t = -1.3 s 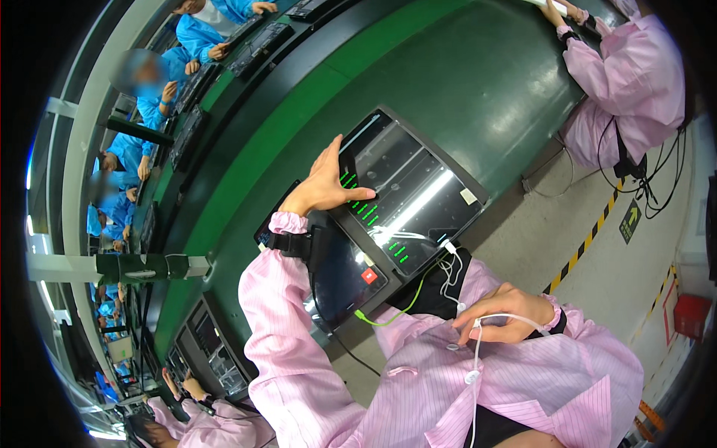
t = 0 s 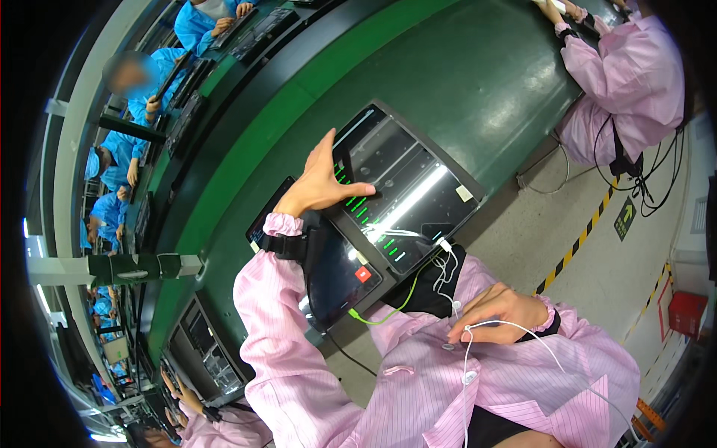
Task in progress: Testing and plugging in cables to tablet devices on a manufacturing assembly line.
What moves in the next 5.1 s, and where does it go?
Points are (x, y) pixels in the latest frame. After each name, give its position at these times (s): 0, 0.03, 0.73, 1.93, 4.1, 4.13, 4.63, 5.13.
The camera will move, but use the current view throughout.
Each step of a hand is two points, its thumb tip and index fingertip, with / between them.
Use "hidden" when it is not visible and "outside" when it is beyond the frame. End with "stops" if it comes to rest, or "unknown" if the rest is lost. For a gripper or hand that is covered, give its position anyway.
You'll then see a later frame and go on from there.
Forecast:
white earphone cable: (457, 307) (458, 306) (456, 304) (459, 302) (408, 364) stops
short green cable: (400, 307) (400, 307) (400, 307) (400, 307) (416, 289) (416, 288) stops
left hand: (370, 193)/(331, 129) (369, 189)/(329, 128) (346, 198)/(301, 155) (418, 273)/(404, 243) (264, 270)/(239, 259) (263, 263)/(239, 252) (266, 225)/(253, 214) (275, 228)/(258, 215)
right hand: (466, 338)/(450, 331) (466, 339)/(450, 331) (464, 331)/(448, 324) (479, 238)/(483, 238) (377, 325)/(379, 324) (376, 325)/(379, 324) (373, 323)/(373, 322) (375, 318)/(377, 322)

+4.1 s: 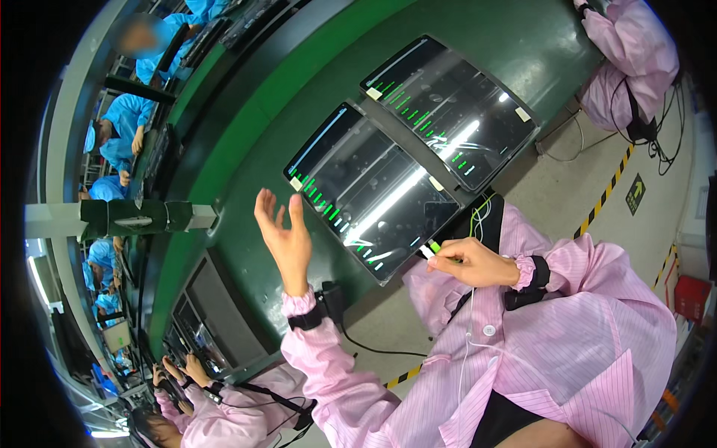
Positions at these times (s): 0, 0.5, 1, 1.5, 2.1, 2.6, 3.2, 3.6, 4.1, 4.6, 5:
white earphone cable: (470, 308) (464, 311) (469, 307) (484, 301) (463, 252) (464, 268) (476, 271) (491, 287) (472, 295) stops
short green cable: (476, 218) (475, 218) (471, 215) (470, 216) (480, 232) (481, 231) (479, 205) (474, 212) (456, 227) stops
left hand: (297, 198)/(264, 189) (300, 157)/(282, 150) (310, 160)/(287, 152) (314, 191)/(286, 179) (322, 230)/(311, 212) (368, 257)/(328, 234) (334, 232)/(313, 217) (326, 223)/(306, 212) (328, 224)/(309, 212) (329, 225)/(309, 211) (337, 226)/(311, 214)
right hand: (432, 265)/(431, 267) (427, 264)/(425, 266) (430, 258)/(429, 264) (431, 254)/(434, 261) (507, 334)/(488, 330) (486, 317)/(467, 313) (484, 261)/(475, 248) (461, 256)/(461, 250) (436, 261)/(438, 257) stops

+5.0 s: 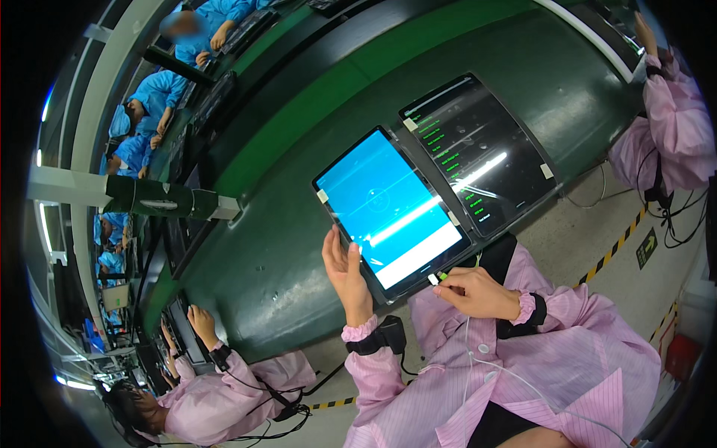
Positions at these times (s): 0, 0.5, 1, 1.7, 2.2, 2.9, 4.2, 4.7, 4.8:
black tablet: (479, 152) (479, 152) (479, 152) (420, 195) (219, 290) stops
black tablet: (391, 211) (397, 214) (395, 216) (313, 271) (200, 342) stops
dark foam tray: (435, 179) (435, 179) (435, 179) (370, 220) (205, 303) stops
white earphone cable: (467, 334) (467, 336) (483, 322) (525, 293) (463, 314) (509, 253) (429, 282) (467, 290) (458, 276)
short green cable: (465, 269) (466, 267) (492, 247) (511, 202) (410, 266) (562, 193) (490, 168) (458, 179) (458, 180)
left hand: (355, 245)/(333, 229) (405, 294)/(350, 255) (412, 289)/(352, 263) (317, 320)/(308, 317) (314, 324)/(305, 326) (484, 286)/(487, 287) (365, 413)/(361, 392) (371, 415)/(363, 400) (373, 392)/(368, 381)
right hand: (440, 292)/(444, 290) (439, 293)/(442, 290) (487, 268)/(487, 269) (501, 209)/(511, 215) (395, 272)/(400, 272) (550, 106)/(539, 116) (470, 104)/(447, 73) (501, 172)/(497, 163) (485, 187)/(485, 171)

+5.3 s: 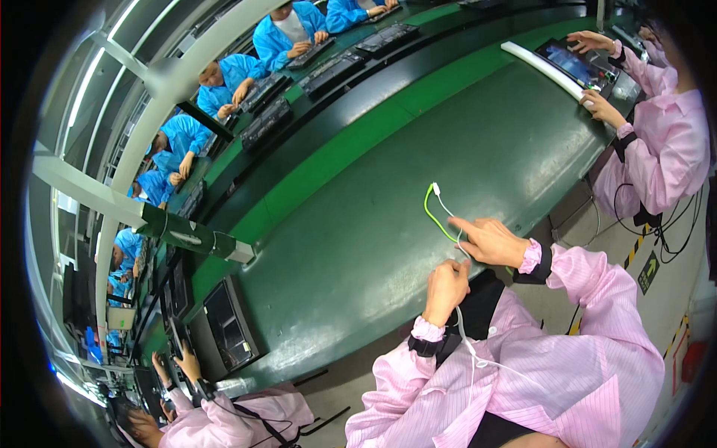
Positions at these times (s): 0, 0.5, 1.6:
white earphone cable: (462, 319) (433, 299) (445, 346)
short green cable: (439, 224) (453, 212) (450, 306)
left hand: (470, 258)/(462, 271) (388, 281)/(391, 285) (448, 353)/(444, 350)
right hand: (466, 243)/(454, 221) (479, 240)/(462, 221) (431, 288)/(435, 300)

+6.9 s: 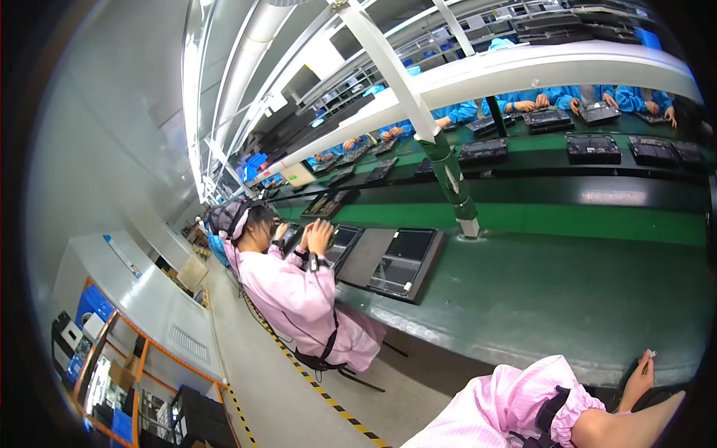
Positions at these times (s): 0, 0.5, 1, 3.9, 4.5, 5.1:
white earphone cable: (651, 354) (652, 353) (651, 358) (665, 360) (585, 445) (616, 421)
short green cable: hidden hidden hidden (684, 356) outside (630, 430)
black tablet: hidden hidden hidden (703, 239) (703, 239) (670, 253)

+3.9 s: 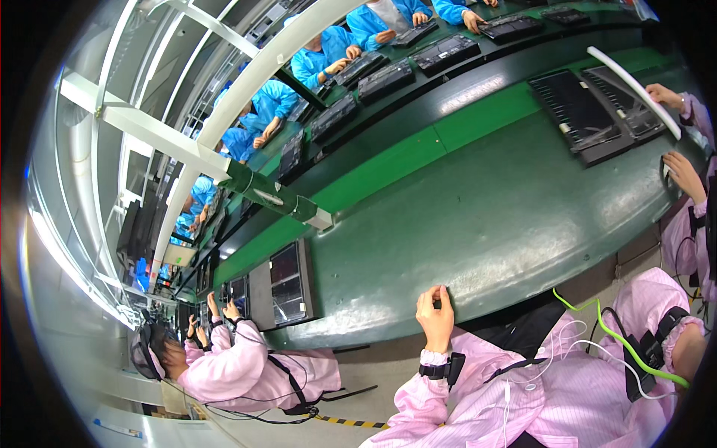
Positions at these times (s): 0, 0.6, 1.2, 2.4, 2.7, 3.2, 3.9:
white earphone cable: (566, 349) (569, 350) (589, 308) (534, 372) (524, 378) (524, 382) (505, 390)
short green cable: (611, 330) (623, 334) (613, 307) (546, 312) (518, 330) (509, 332) (532, 327)
black tablet: (574, 110) (574, 110) (541, 128) (452, 256) (442, 267) (446, 273) (452, 278)
black tablet: (625, 101) (625, 101) (602, 112) (545, 226) (535, 239) stops
dark foam tray: (605, 116) (605, 116) (577, 130) (501, 248) (493, 261) stops
left hand: (443, 288)/(440, 288) (448, 286)/(445, 285) (535, 180)/(532, 185) (435, 334)/(440, 332) (377, 316)/(374, 307) (408, 210)/(400, 212) (416, 224)/(404, 222)
right hand: (654, 351)/(684, 334) (693, 244)/(687, 223) (648, 275)/(639, 288) (528, 325)/(536, 335) (512, 345)/(519, 347) (502, 348)/(503, 343) (474, 362)/(481, 364)

